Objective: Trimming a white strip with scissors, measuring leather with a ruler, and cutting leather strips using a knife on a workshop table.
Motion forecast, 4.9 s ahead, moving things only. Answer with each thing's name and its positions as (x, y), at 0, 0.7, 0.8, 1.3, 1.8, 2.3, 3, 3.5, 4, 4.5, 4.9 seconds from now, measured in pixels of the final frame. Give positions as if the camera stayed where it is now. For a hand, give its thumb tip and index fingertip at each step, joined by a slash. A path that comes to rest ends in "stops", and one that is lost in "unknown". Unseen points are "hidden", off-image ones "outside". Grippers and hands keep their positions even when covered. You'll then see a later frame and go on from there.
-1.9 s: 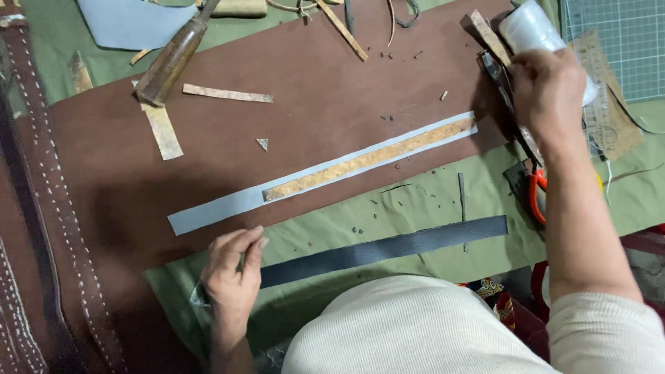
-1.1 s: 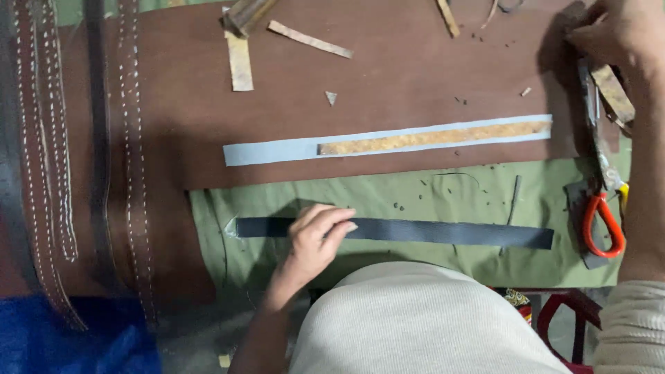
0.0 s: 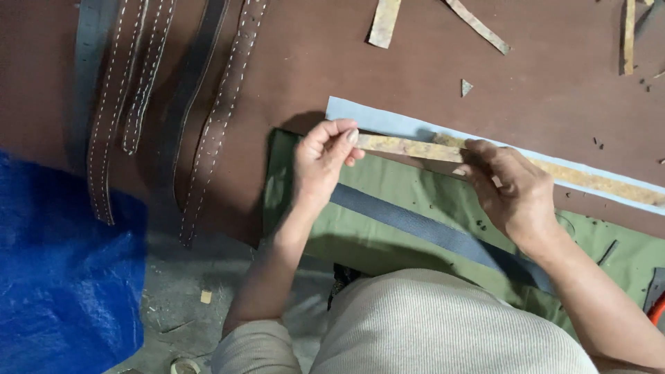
short tan strip: (414, 149) (380, 122) (379, 122) (376, 121) (375, 119) (386, 122) (383, 122) (383, 122) stops
left hand: (354, 134)/(355, 126) (309, 118)/(310, 108) (310, 119)/(310, 109) (350, 145)/(355, 134) (369, 141)/(371, 124) (368, 139)/(375, 126) (369, 140)/(372, 125) (369, 138)/(373, 124) (377, 137)/(381, 125) stops
right hand: (465, 170)/(469, 152) (414, 142)/(422, 125) (413, 141)/(421, 125) (409, 140)/(415, 125) (408, 137)/(413, 118) (485, 148)/(485, 143) (428, 142)/(432, 125) (432, 149)/(437, 130) (430, 142)/(438, 134) (431, 145)/(436, 132) (437, 144)/(441, 130)

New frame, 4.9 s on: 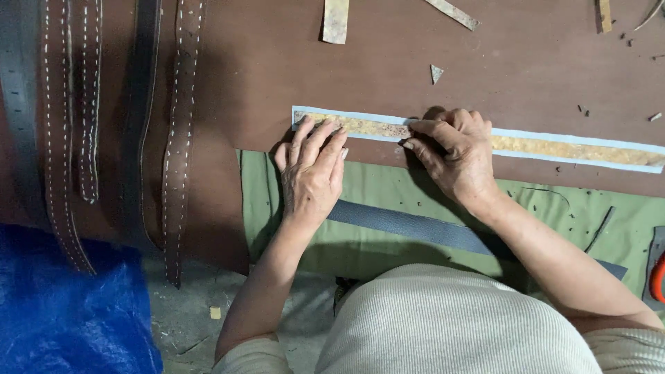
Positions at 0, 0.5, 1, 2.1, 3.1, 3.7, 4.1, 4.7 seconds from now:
short tan strip: (355, 126) (356, 128) (392, 176) (488, 173) (541, 188) (542, 195) (539, 201) (545, 206)
red and yellow scissors: (659, 276) (659, 276) (659, 276) outside (575, 262) (580, 258) (579, 260) (575, 267)
left hand: (344, 148)/(346, 133) (345, 149)/(345, 136) (415, 185)/(418, 167) (510, 179)/(510, 177) (565, 195)/(556, 199) (553, 202)/(553, 208) (556, 209)/(552, 213) (563, 215)/(559, 215)
right hand: (412, 140)/(413, 125) (411, 143)/(414, 131) (434, 190)/(433, 189) outside (549, 304)/(566, 243) (556, 307)/(561, 237) (553, 301)/(555, 237) (533, 285)/(556, 245)

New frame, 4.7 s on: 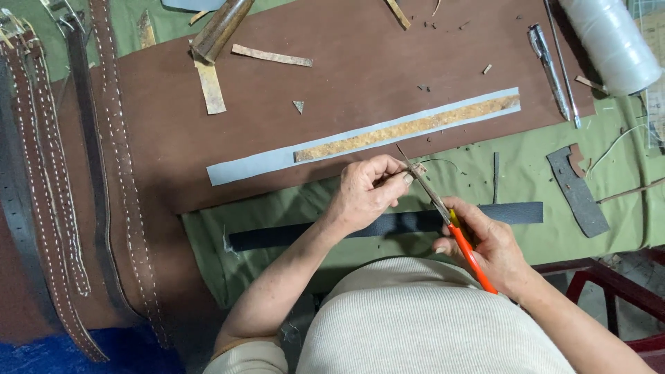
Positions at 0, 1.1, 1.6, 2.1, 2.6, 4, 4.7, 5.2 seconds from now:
short tan strip: (393, 177) (365, 213) (315, 212) (277, 211) (252, 169) (261, 164) (255, 167) (256, 168)
long tan strip: (408, 128) (408, 128) (408, 128) (408, 128) (408, 128) (396, 133) (396, 132) (380, 136)
red and yellow scissors: (449, 218) (542, 192) stops
small tan offcut: hidden (375, 144) (375, 144) (376, 143) hidden (519, 170) stops
left hand: (408, 179)/(409, 180) (374, 209)/(376, 190) (335, 213)/(332, 199) (294, 220)/(280, 205) (276, 171)/(269, 158) (274, 170)/(267, 158) (281, 171)/(280, 166) (312, 183)/(296, 164)
right hand: (433, 247)/(439, 205) (497, 202)/(484, 179) (354, 217)/(352, 193) (387, 144)/(378, 135) (453, 143)/(455, 139) (313, 157)/(305, 146) (317, 157)/(305, 147) (305, 155)/(297, 148)

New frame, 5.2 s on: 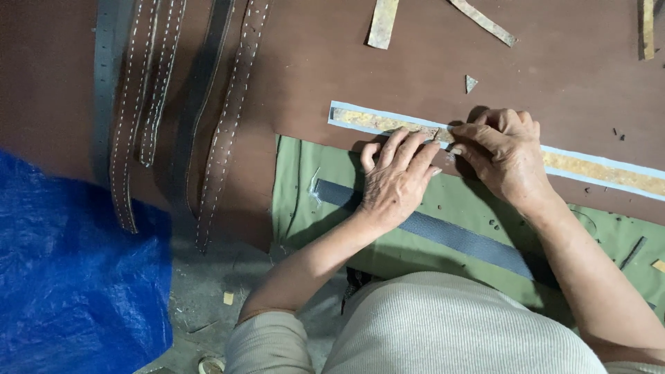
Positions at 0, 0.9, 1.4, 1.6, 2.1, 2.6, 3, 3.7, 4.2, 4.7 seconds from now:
short tan strip: (386, 125) (390, 123) (397, 121) (394, 121) (393, 122) (382, 125) (380, 125) (380, 129) (398, 70) (359, 122)
long tan strip: (566, 164) (582, 165) (575, 161) (558, 161) (553, 161) (545, 157) (546, 152) (582, 155) (500, 82) (355, 98)
left hand: (434, 169)/(436, 144) (437, 167)/(444, 134) (447, 162)/(451, 135) (442, 165)/(448, 135) (438, 169)/(446, 138) (424, 157)/(436, 140) (398, 135)/(403, 128) (403, 135)/(401, 125) (389, 90)/(398, 59) (375, 93)/(378, 86)
right hand: (455, 140)/(452, 128) (452, 147)/(456, 133) (562, 180)/(564, 174) (647, 190)/(656, 185) (654, 185)/(661, 181) (645, 184)/(651, 177) (651, 188)/(648, 172) (663, 214)/outside (543, 162)/(562, 131) (470, 76)/(487, 23)

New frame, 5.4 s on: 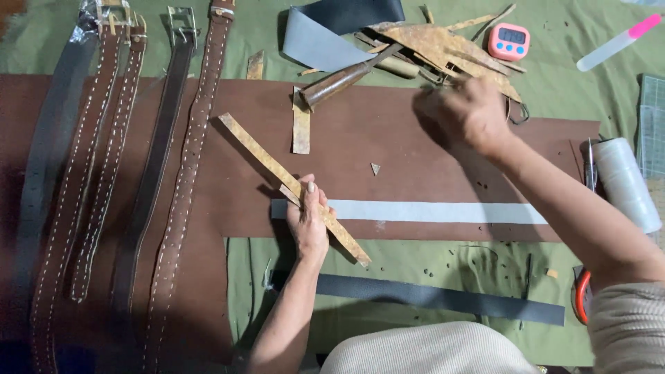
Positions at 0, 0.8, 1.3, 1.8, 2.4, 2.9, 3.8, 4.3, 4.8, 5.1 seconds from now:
wide tan scrap strip: (301, 125) (301, 125) (301, 125) (301, 125) (301, 125) (301, 125) (301, 125) (301, 125) (290, 139) (357, 17)
large tan leather piece: (447, 50) (447, 50) (452, 28) (478, 25) (469, 34) (457, 42) (461, 52) stops
right hand: (447, 108)/(438, 89) (531, 66)/(530, 59) (429, 26)/(457, 9) (444, 37)/(465, 14) (436, 34)/(460, 27) (446, 70)/(472, 63) (513, 8)/(520, 7) (376, 82)/(379, 67) (311, 163)/(308, 142) (394, 47)/(373, 35)

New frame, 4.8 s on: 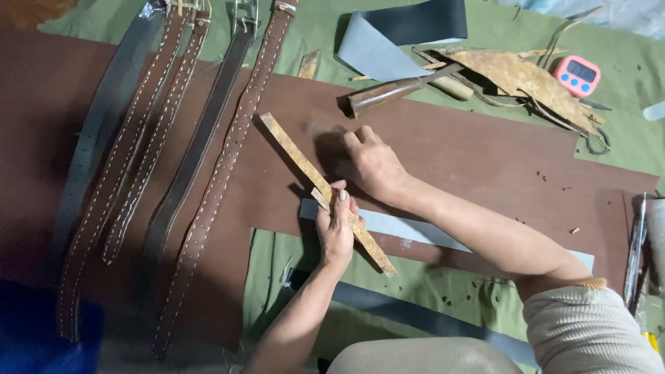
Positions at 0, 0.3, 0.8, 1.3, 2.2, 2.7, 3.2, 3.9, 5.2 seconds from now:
short tan strip: (326, 206) (325, 204) (328, 203) (327, 203) (323, 158) (337, 160) (304, 168) hidden hidden
long tan strip: (327, 192) (327, 190) (336, 193) (333, 190) (344, 146) (338, 147) (341, 141) stops
wooden-handled knife: (395, 90) (395, 90) (395, 90) (395, 90) (395, 90) (395, 90) (394, 90) (394, 91) (347, 145)
wide tan scrap strip: (330, 140) (420, 29) hidden hidden hidden hidden hidden hidden hidden
folded black and grey leather: (393, 39) (393, 39) (385, 9) (405, 29) hidden hidden hidden (413, 48) (413, 48)
tool with pale wooden handle: (452, 87) (452, 87) (452, 87) (452, 87) hidden hidden hidden hidden (600, 72)
left hand: (342, 193)/(346, 186) (341, 192)/(347, 186) (347, 192)/(353, 187) (345, 190)/(349, 185) (337, 162)/(344, 150) (351, 175)/(349, 145) (400, 276)/(410, 252) (382, 108)/(377, 74) (326, 174)/(324, 145)
right hand: (347, 167)/(348, 146) (454, 65)/(434, 50) (383, 11)/(391, 15) (408, 6)/(420, 6) (570, 310)/(564, 296) (503, 153)/(508, 157) (411, 96)/(433, 104) (446, 102)/(457, 96) (601, 75)/(611, 96)

